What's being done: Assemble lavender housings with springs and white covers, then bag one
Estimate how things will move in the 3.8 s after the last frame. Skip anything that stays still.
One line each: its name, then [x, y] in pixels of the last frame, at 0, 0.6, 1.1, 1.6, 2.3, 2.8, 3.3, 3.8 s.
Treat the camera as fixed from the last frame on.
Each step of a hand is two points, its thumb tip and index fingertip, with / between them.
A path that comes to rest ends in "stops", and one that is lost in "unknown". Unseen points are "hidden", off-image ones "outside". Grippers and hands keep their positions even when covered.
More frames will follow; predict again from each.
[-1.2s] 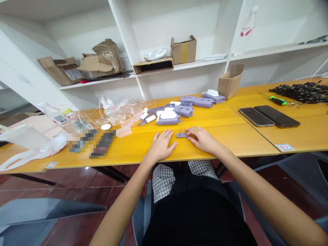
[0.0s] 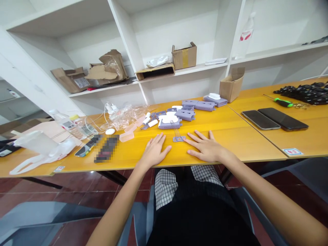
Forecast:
small lavender plate with spring: [179, 139] [179, 139] [179, 139] [179, 139] [179, 139] [180, 145] [177, 150] [179, 155]
lavender end cap: [155, 115] [160, 113] [159, 104] [171, 121] [175, 119] [172, 123] [165, 127] [164, 127]
left hand: [170, 145]/[165, 135] [162, 116]/[158, 115] [159, 109]/[156, 102] [171, 126]/[169, 119] [173, 124]/[172, 119] [167, 126]/[164, 122] [162, 129]/[159, 126] [161, 128]/[158, 125]

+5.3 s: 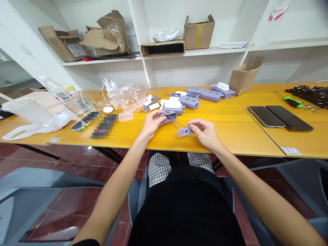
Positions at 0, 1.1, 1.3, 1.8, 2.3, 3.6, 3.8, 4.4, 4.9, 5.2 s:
small lavender plate with spring: [184, 131] [184, 129] [184, 130] [185, 129] [186, 128] [184, 132] [184, 133] [185, 131] [190, 127] [193, 124]
right hand: [188, 125]/[186, 125] [190, 124]/[187, 124] [190, 124]/[187, 124] [191, 123]/[188, 124] [192, 122]/[190, 123] [187, 126]/[185, 127] [187, 127]/[184, 128] [188, 125]/[186, 126] [193, 121]/[192, 121] [197, 118]/[196, 118]

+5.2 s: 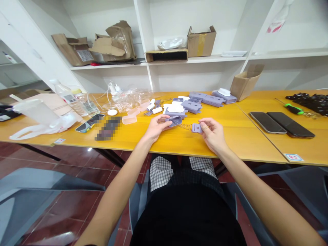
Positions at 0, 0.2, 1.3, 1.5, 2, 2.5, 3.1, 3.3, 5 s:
small lavender plate with spring: [196, 128] [201, 124] [200, 124] [199, 124] [205, 121] [203, 123] [197, 128] [196, 128] [192, 137]
lavender end cap: [175, 121] [176, 118] [178, 123] [179, 125] [180, 127] [181, 127] [179, 125] [180, 125] [179, 121]
left hand: [172, 122]/[169, 118] [171, 121]/[168, 117] [176, 125]/[173, 120] [177, 125]/[174, 121] [178, 126]/[175, 122] [178, 126]/[176, 123] [177, 124]/[174, 121] [177, 125]/[174, 121] [177, 127]/[173, 121]
right hand: [200, 123]/[199, 122] [205, 120]/[204, 120] [202, 121]/[202, 120] [203, 120]/[203, 119] [210, 116]/[209, 116] [208, 118]/[208, 117] [200, 122]/[199, 122] [200, 122]/[199, 122] [194, 127]/[191, 129]

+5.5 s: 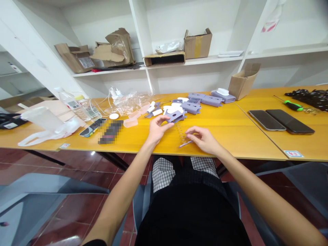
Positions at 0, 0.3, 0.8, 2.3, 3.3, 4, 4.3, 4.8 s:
small lavender plate with spring: [185, 143] [186, 148] [189, 141] [191, 126] [195, 117] [198, 116] [199, 120] hidden
lavender end cap: [176, 117] [183, 119] [195, 127] [217, 114] [220, 115] [217, 115] [210, 119] [205, 122]
lavender housing with white cover: hidden hidden hidden [177, 113] [178, 119] [180, 119] [182, 120] [184, 122]
left hand: [175, 125]/[169, 120] [181, 128]/[176, 127] [188, 134]/[188, 140] [174, 123]/[171, 108] [171, 128]/[173, 111] [173, 128]/[175, 111] [175, 129]/[176, 112] [178, 131]/[179, 114]
right hand: [187, 136]/[185, 135] [187, 138]/[188, 127] [185, 142]/[185, 135] [217, 114]/[219, 112] [220, 112]/[224, 108] [216, 113]/[220, 107] [209, 116]/[213, 111] [204, 119]/[206, 114]

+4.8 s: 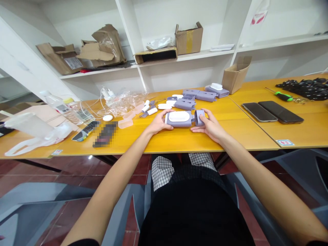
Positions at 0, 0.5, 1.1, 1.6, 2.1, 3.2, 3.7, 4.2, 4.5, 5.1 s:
lavender end cap: [200, 118] [199, 119] [200, 118] [203, 119] [203, 119] [199, 123] [198, 124] [197, 123] [197, 123] [194, 128]
lavender housing with white cover: [179, 119] [180, 119] [182, 121] [184, 122] [184, 123] [182, 123] [182, 122] [181, 122] [181, 122] [177, 131]
translucent pink cap: [125, 123] [125, 123] [125, 123] [125, 123] [125, 123] [125, 123] [125, 123] [125, 123] [135, 126] [155, 132]
left hand: [173, 129]/[174, 112] [174, 130]/[175, 112] [176, 131]/[177, 114] [177, 132]/[179, 115] [178, 132]/[179, 115] [179, 133]/[176, 113] [172, 131]/[168, 113] [169, 132]/[171, 119] [138, 122]/[138, 116] [161, 125]/[160, 124]
right hand: [198, 115]/[200, 110] [197, 116]/[200, 112] [195, 119]/[201, 114] [196, 119]/[203, 114] [196, 120]/[202, 114] [191, 131]/[190, 115] [190, 130]/[189, 116] [190, 130]/[189, 116] [190, 130]/[188, 116] [188, 137]/[184, 121]

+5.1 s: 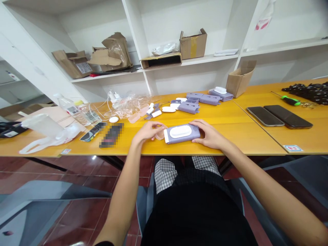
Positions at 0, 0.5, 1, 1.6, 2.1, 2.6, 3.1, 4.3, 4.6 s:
lavender end cap: [197, 131] [199, 129] [199, 128] [200, 128] [201, 126] [196, 124] stops
lavender housing with white cover: [181, 133] [183, 131] [183, 130] [184, 129] [184, 128] [182, 124] stops
translucent pink cap: [159, 134] [162, 134] [166, 132] [168, 131] [170, 129] [169, 127] stops
left hand: [165, 128]/[164, 127] [171, 124]/[170, 126] [171, 128]/[171, 126] [173, 129]/[173, 126] [175, 127]/[173, 122] [172, 131]/[169, 124] [162, 130]/[161, 123] unknown
right hand: [192, 140]/[187, 123] [194, 137]/[189, 120] [194, 136]/[191, 119] [194, 135]/[191, 118] [193, 135]/[191, 118] [197, 129]/[194, 120] [200, 130]/[200, 121] stops

